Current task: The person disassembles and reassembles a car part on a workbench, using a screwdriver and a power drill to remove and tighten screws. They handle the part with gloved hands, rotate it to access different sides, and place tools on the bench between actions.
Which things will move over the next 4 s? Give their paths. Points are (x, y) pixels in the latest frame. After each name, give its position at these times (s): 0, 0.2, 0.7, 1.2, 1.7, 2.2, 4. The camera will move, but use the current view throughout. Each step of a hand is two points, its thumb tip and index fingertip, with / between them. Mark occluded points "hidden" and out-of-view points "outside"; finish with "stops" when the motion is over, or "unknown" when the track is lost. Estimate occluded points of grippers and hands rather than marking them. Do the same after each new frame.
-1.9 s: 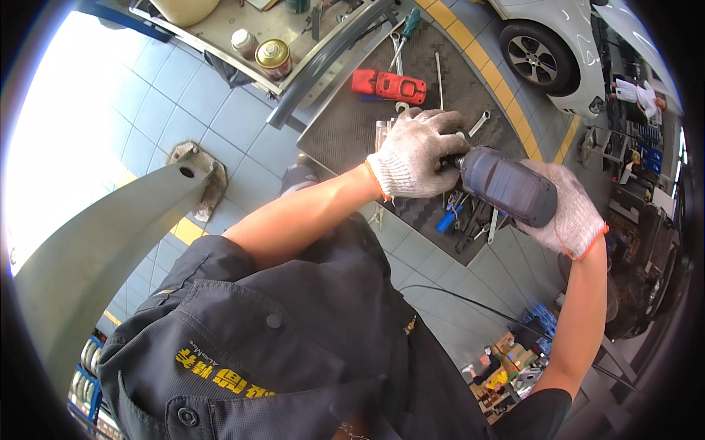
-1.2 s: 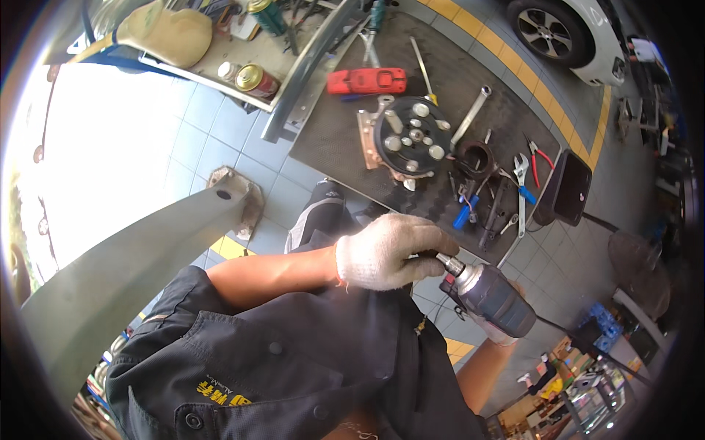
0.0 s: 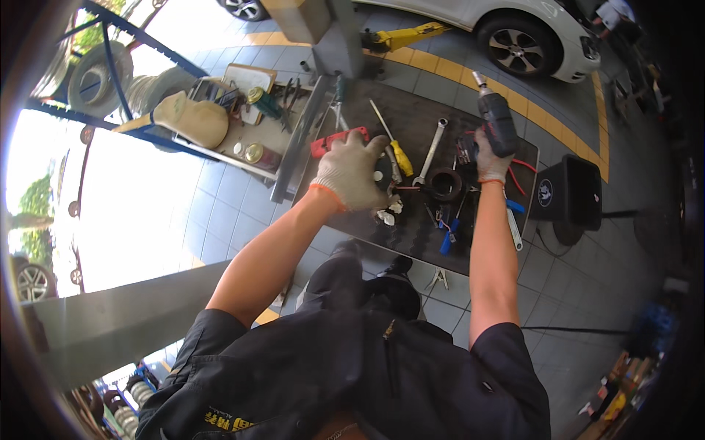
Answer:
left hand: (390, 200)/(381, 141) (388, 198)/(379, 142) (371, 194)/(372, 130) (329, 95)/(347, 87) (415, 320)/(429, 317) (401, 320)/(412, 310) outside
right hand: (477, 128)/(484, 122) (480, 131)/(491, 127) (493, 157)/(516, 149) (372, 351)/(375, 355) (291, 318)/(290, 316) (267, 379)/(268, 375) (250, 434)/(250, 432)

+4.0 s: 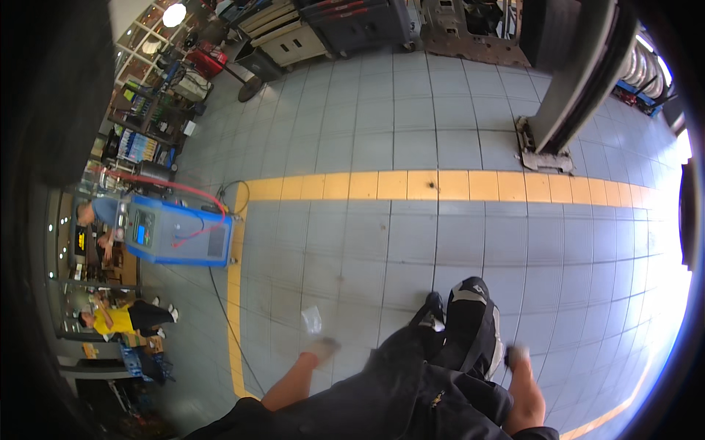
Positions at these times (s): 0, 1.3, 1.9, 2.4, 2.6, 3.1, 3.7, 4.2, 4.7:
tool cart drawer with red handle: hidden (352, 18) (363, 29) (355, 27) (352, 29) (366, 45) hidden hidden hidden
roll of black electrical tape: hidden hidden hidden outside outside (292, 5) (276, 18) outside outside
left hand: (339, 345)/(334, 347) (275, 124)/(278, 128) (282, 91)/(283, 94) (243, 111)/(244, 117) (236, 120)/(236, 126) (236, 114)/(239, 118) (307, 59)/(314, 64) (272, 17)/(269, 29) (289, 24)/(290, 29)
right hand: (504, 357)/(506, 354) (362, 15)/(360, 17) (361, 34)/(368, 32) (346, 41)/(360, 37) (343, 44)/(355, 44) (364, 45)/(371, 47) (290, 36)/(292, 39) (259, 21)/(265, 29) (287, 31)/(289, 38)

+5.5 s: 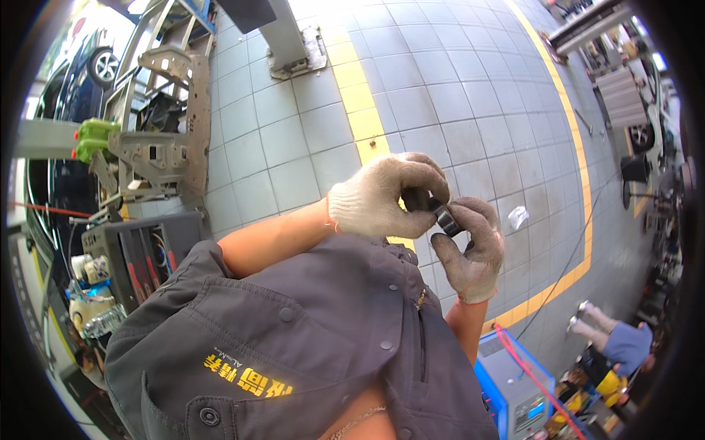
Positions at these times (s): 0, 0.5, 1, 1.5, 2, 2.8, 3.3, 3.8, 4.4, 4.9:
roll of black electrical tape: (446, 219) (397, 124) (493, 55) (583, 45) (622, 61) (636, 79) (643, 87) (650, 86) (650, 86) (649, 91)
left hand: (427, 218)/(440, 203) (384, 149)/(403, 142) (453, 111)/(453, 109) (548, 73)/(550, 71) (605, 79)/(605, 79) (627, 85)/(627, 84) (634, 87)/(635, 86) (643, 86)/(643, 86) stops
right hand: (432, 234)/(446, 208) (410, 181)/(414, 146) (466, 122)/(468, 114) (555, 84)/(552, 80) (606, 87)/(606, 88) (629, 93)/(627, 92) (636, 90)/(636, 91) (644, 89)/(644, 88) stops

